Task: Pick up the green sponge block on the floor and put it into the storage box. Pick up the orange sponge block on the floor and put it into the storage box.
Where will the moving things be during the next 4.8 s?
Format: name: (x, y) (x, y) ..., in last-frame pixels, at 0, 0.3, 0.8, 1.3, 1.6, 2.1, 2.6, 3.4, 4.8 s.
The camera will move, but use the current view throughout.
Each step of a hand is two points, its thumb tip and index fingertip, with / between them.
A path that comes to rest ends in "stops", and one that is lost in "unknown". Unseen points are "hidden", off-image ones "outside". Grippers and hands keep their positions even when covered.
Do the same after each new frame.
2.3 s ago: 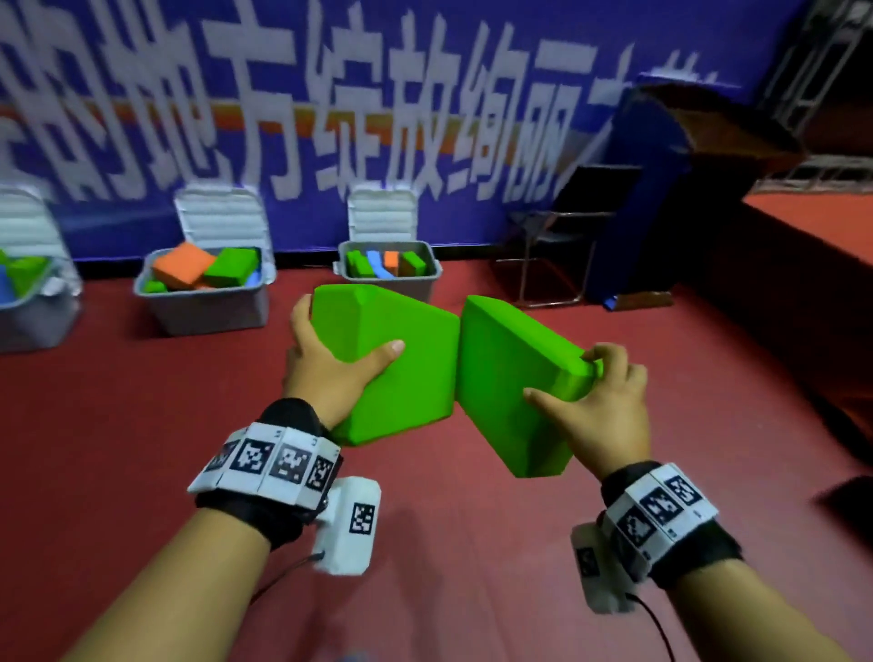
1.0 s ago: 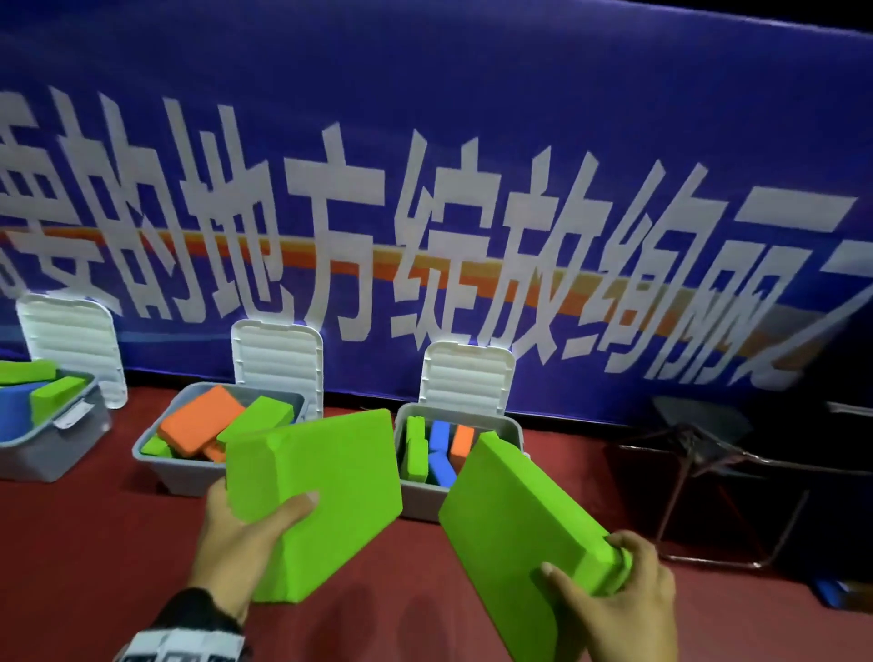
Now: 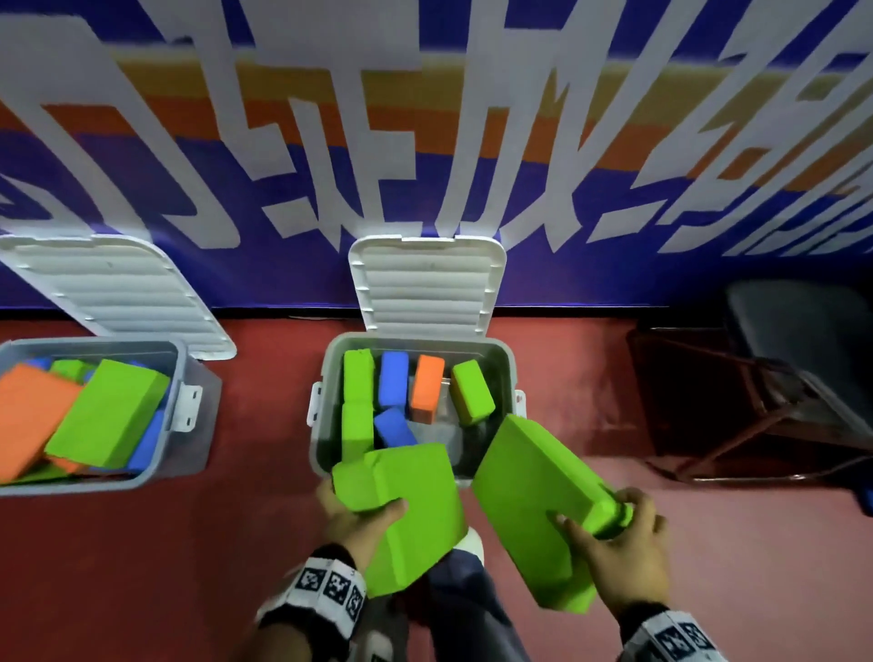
green sponge block: (402, 516) (433, 429) (435, 425) (442, 419) (434, 419) (434, 419) (434, 419) hidden hidden
green sponge block: (546, 508) (497, 421) (477, 417) (474, 416) (475, 412) (471, 415) (471, 415) hidden hidden
left hand: (406, 507)/(350, 477) (442, 429)/(390, 400) (448, 433)/(409, 404) (445, 450)/(443, 424) (437, 454)/(434, 436) (396, 443)/(390, 430) (308, 501)/(307, 504) unknown
right hand: (557, 526)/(608, 499) (503, 450)/(533, 424) (476, 423)/(496, 407) (469, 418)/(500, 396) (456, 461)/(472, 460) (453, 458)/(477, 447) (365, 478)/(370, 472) unknown

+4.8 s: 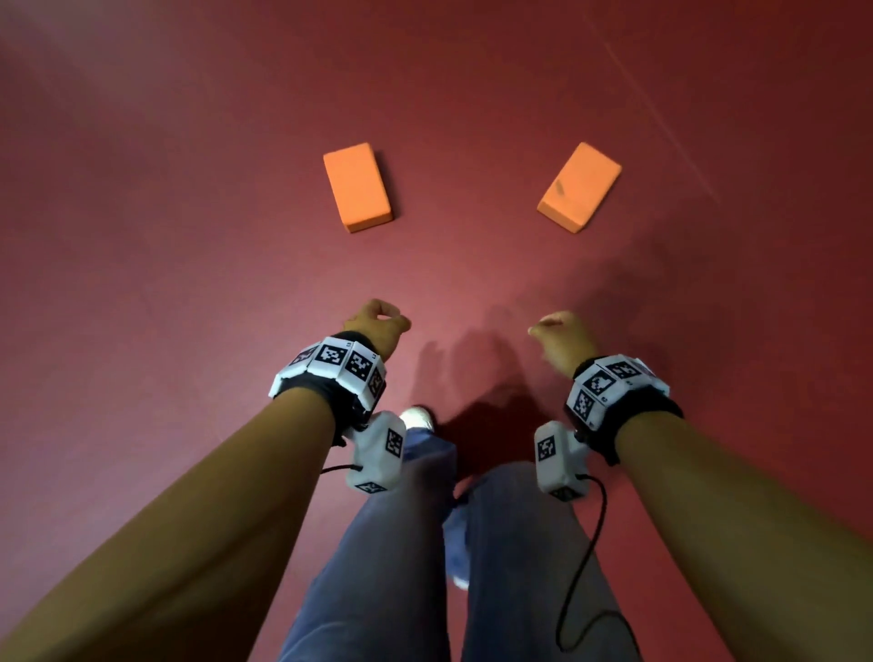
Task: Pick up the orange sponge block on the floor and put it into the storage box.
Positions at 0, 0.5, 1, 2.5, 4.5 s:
orange sponge block: (357, 187) (357, 187) (357, 184) (473, 178) hidden
orange sponge block: (580, 187) (580, 187) (580, 187) (556, 196) hidden
left hand: (407, 318)/(401, 318) (385, 179)/(373, 180) (372, 197)/(353, 208) (473, 188)/(447, 189) unknown
right hand: (525, 329)/(527, 335) (532, 204)/(543, 206) (508, 186)/(526, 174) (555, 184)/(551, 199) unknown

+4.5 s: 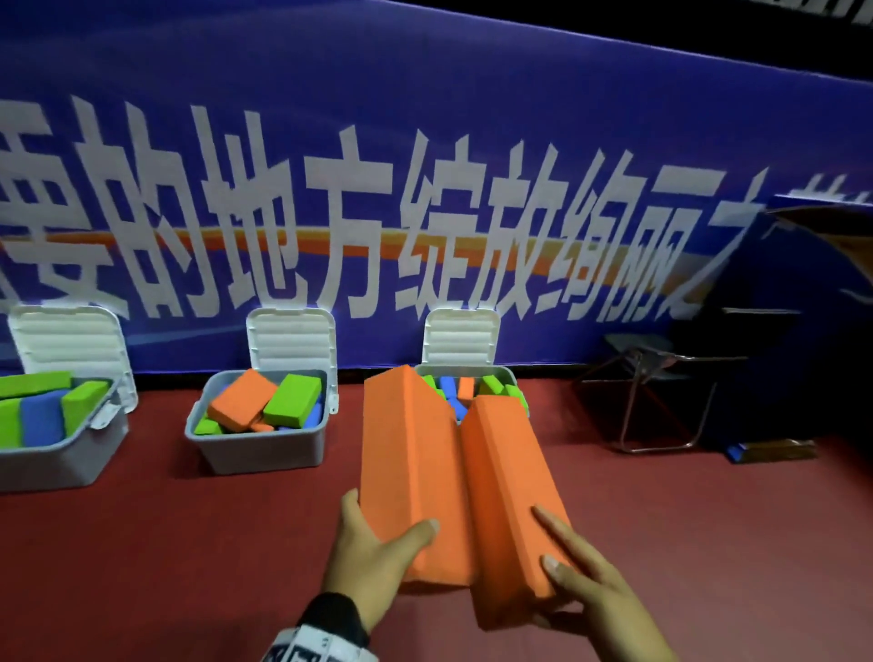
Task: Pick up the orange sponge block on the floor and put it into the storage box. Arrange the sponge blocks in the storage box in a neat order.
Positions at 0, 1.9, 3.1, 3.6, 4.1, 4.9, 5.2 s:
orange sponge block: (413, 475) (462, 355) (449, 366) (449, 366) (449, 366) hidden hidden
orange sponge block: (513, 505) (495, 356) (474, 369) (474, 369) (474, 369) hidden hidden
left hand: (439, 527)/(372, 488) (468, 362)/(450, 360) (443, 390)/(441, 395) (419, 414)/(416, 421) (400, 328)/(403, 323) (174, 411)/(181, 408) (61, 491)/(71, 496)
right hand: (534, 573)/(530, 511) (492, 352)/(507, 355) (468, 377)/(468, 375) (441, 399)/(440, 396) (411, 338)/(416, 338) (231, 380)/(230, 376) (168, 389)/(167, 391)

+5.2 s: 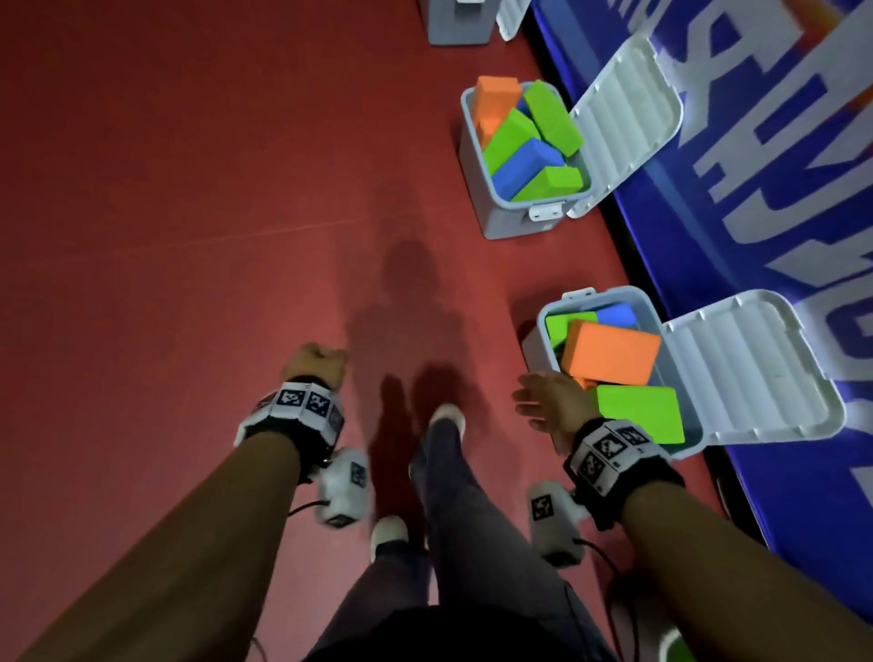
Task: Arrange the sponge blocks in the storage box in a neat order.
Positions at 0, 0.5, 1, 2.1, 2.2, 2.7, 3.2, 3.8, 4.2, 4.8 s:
left hand: (345, 356)/(344, 368) (331, 139)/(334, 139) outside outside outside outside outside outside stops
right hand: (523, 377)/(517, 381) (481, 178)/(479, 179) outside outside outside outside outside outside outside outside

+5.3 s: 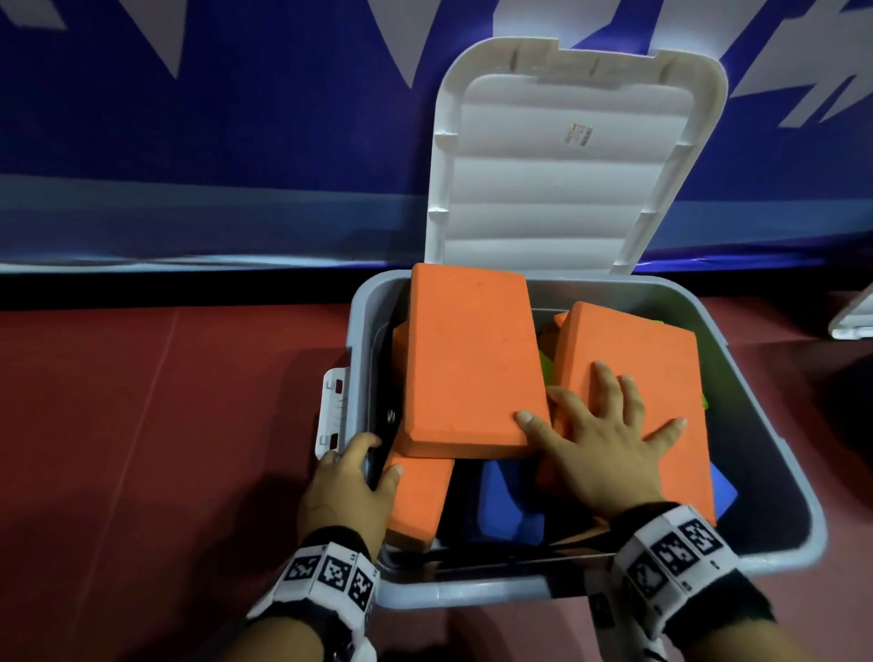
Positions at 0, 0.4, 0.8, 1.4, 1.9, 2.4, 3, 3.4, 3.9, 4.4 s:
orange sponge block: (633, 407) (691, 419) (765, 456) stops
orange sponge block: (473, 359) (473, 359) (477, 356) (618, 344) (629, 345) (632, 344) stops
orange sponge block: (419, 491) (419, 491) (419, 491) (419, 491) (453, 452) (419, 456) (442, 473) (439, 492) (434, 516) (424, 511)
orange sponge block: (400, 348) (400, 348) (400, 348) (400, 348) (400, 348) (400, 348) (400, 348) (400, 348) (400, 348) (443, 387)
left hand: (399, 461)/(381, 436) (392, 459)/(380, 436) (393, 459)/(382, 432) (403, 454)/(365, 402) (476, 482)/(466, 426) (449, 479)/(426, 423) (487, 487)/(448, 422) unknown
right hand: (522, 414)/(539, 389) (608, 388)/(604, 375) (484, 411)/(538, 387) (648, 372)/(750, 320) (611, 387)/(716, 310) (618, 396)/(733, 306) (623, 394)/(736, 310) (627, 396)/(737, 309) (633, 387)/(753, 299) (628, 390)/(748, 298)

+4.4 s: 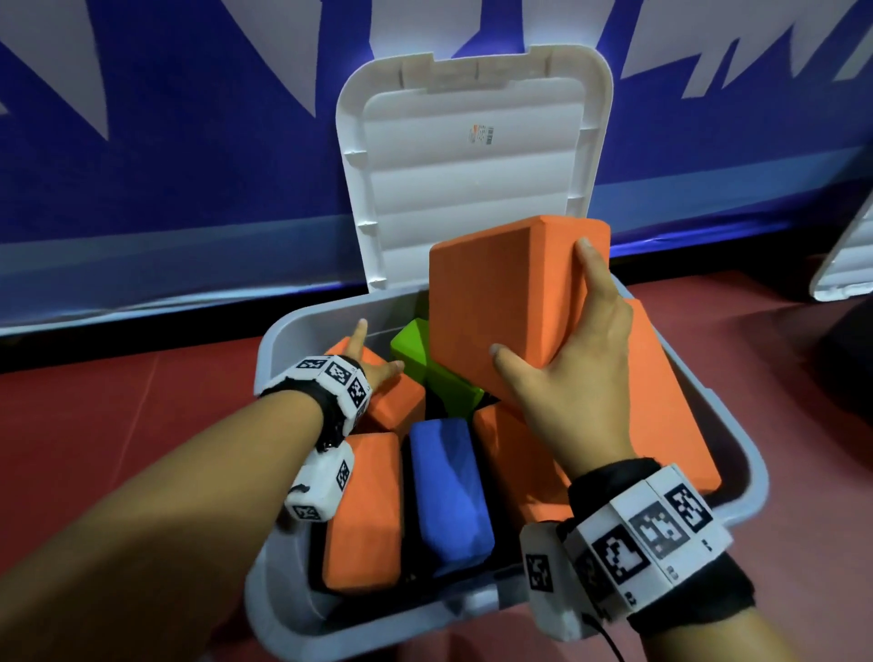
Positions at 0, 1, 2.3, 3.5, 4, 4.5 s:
orange sponge block: (516, 303) (500, 298) (499, 310) (524, 312) (520, 306) (540, 297)
orange sponge block: (364, 509) (364, 509) (318, 515) (302, 510) stops
orange sponge block: (383, 388) (332, 370) (359, 385) (354, 369) (332, 369) (334, 374)
left hand: (396, 368)/(358, 330) (365, 388)/(349, 360) (362, 539)/(301, 422) (402, 373)/(362, 341) (351, 377)/(340, 324) (360, 396)/(348, 342)
right hand: (499, 349)/(581, 241) (492, 347)/(553, 227) (477, 355)/(559, 243) (507, 352)/(599, 247) (507, 346)/(592, 225) (529, 339)/(628, 217)

